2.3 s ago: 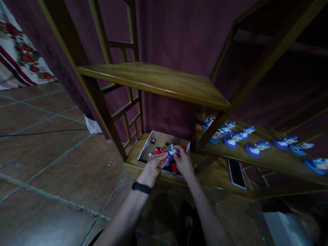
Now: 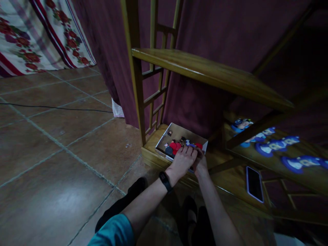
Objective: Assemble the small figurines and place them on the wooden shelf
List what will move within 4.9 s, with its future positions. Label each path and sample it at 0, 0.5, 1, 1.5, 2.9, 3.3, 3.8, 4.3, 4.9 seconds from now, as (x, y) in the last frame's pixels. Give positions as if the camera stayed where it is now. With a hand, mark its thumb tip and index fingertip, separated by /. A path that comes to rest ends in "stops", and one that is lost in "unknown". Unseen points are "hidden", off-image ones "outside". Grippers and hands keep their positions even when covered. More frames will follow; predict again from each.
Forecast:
left hand: (193, 156)/(196, 152) (188, 148)/(186, 145) (185, 149)/(184, 147) (186, 149)/(186, 147) (185, 149)/(184, 147) (186, 149)/(184, 146) (191, 149)/(190, 144) (192, 149)/(190, 145) (191, 151)/(190, 148)

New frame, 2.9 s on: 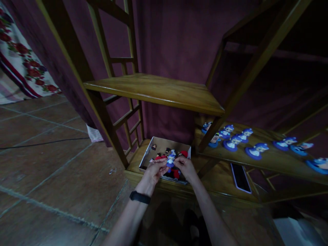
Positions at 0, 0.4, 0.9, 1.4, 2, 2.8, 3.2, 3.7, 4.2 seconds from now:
left hand: (168, 161)/(167, 160) (169, 161)/(166, 158) (172, 161)/(171, 156) (173, 160)/(172, 156) (173, 163)/(172, 159) (168, 159)/(167, 157) (169, 159)/(169, 160) (174, 163)/(174, 158) (176, 166)/(175, 159)
right hand: (174, 162)/(173, 164) (175, 161)/(173, 160) (177, 159)/(175, 157) (174, 161)/(174, 158) (174, 163)/(175, 158) (179, 159)/(178, 155) (175, 162)/(174, 158) (176, 160)/(176, 153) (177, 160)/(176, 153)

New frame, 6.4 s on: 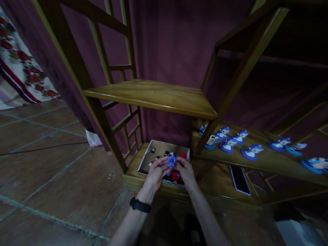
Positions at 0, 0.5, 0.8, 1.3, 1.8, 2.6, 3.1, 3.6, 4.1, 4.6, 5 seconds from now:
purple and white figurine: (172, 162) (166, 160) (167, 160) (169, 165) (172, 162) (170, 160) (170, 160) (168, 168) (171, 164) stops
left hand: (170, 164)/(169, 158) (166, 163)/(164, 162) (166, 163)/(164, 162) (168, 164)/(167, 165) (169, 164)/(171, 159) (167, 159)/(168, 164) (169, 161)/(169, 156) (167, 159)/(166, 165) stops

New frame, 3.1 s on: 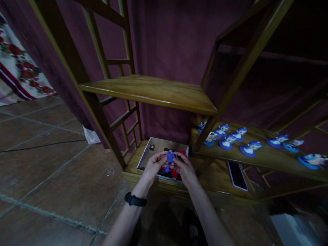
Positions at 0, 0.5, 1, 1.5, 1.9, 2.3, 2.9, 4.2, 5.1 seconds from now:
purple and white figurine: (170, 157) (168, 165) (170, 161) (169, 160) (169, 160) (169, 160) (170, 161) (170, 160) (166, 157)
left hand: (168, 158)/(168, 153) (167, 157)/(166, 163) (168, 160)/(167, 163) (167, 159)/(167, 161) (167, 161)/(167, 160) (167, 160)/(167, 158) (168, 162)/(168, 159) (168, 166)/(167, 162) (165, 164)/(164, 160)
right hand: (175, 159)/(175, 154) (172, 160)/(172, 160) (174, 159)/(173, 159) (172, 162)/(171, 159) (172, 163)/(171, 160) (174, 159)/(172, 160) (173, 162)/(173, 161) (173, 161)/(173, 156) (171, 162)/(170, 156)

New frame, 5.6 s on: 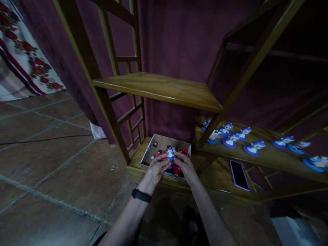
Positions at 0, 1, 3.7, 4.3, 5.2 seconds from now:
purple and white figurine: (170, 154) (173, 156) (169, 156) (174, 161) (178, 162)
left hand: (171, 160)/(168, 155) (174, 164)/(171, 156) (172, 163)/(167, 156) (179, 170)/(173, 162) (179, 171)/(177, 161)
right hand: (174, 158)/(174, 154) (174, 159)/(172, 155) (205, 205)/(203, 204) (179, 165)/(177, 160) (183, 162)/(180, 159)

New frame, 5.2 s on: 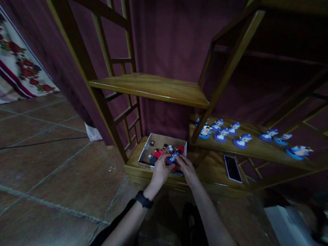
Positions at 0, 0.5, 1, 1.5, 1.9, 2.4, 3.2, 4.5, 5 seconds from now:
purple and white figurine: (174, 158) (173, 159) (173, 157) (172, 157) (172, 155) (171, 155) (173, 158) (185, 179) (182, 173)
left hand: (175, 166)/(173, 157) (174, 167)/(174, 156) (175, 163)/(172, 157) (176, 164)/(174, 158) (172, 162)/(172, 157) (176, 163)/(172, 155) (177, 166)/(173, 157) (185, 187)/(187, 179) (183, 181)/(179, 171)
right hand: (178, 158)/(175, 155) (179, 157)/(176, 154) (177, 158)/(175, 156) (175, 159)/(174, 157) (177, 158)/(175, 156) (176, 158)/(174, 156) (177, 161)/(175, 158) (194, 182)/(189, 176) (190, 177)/(187, 172)

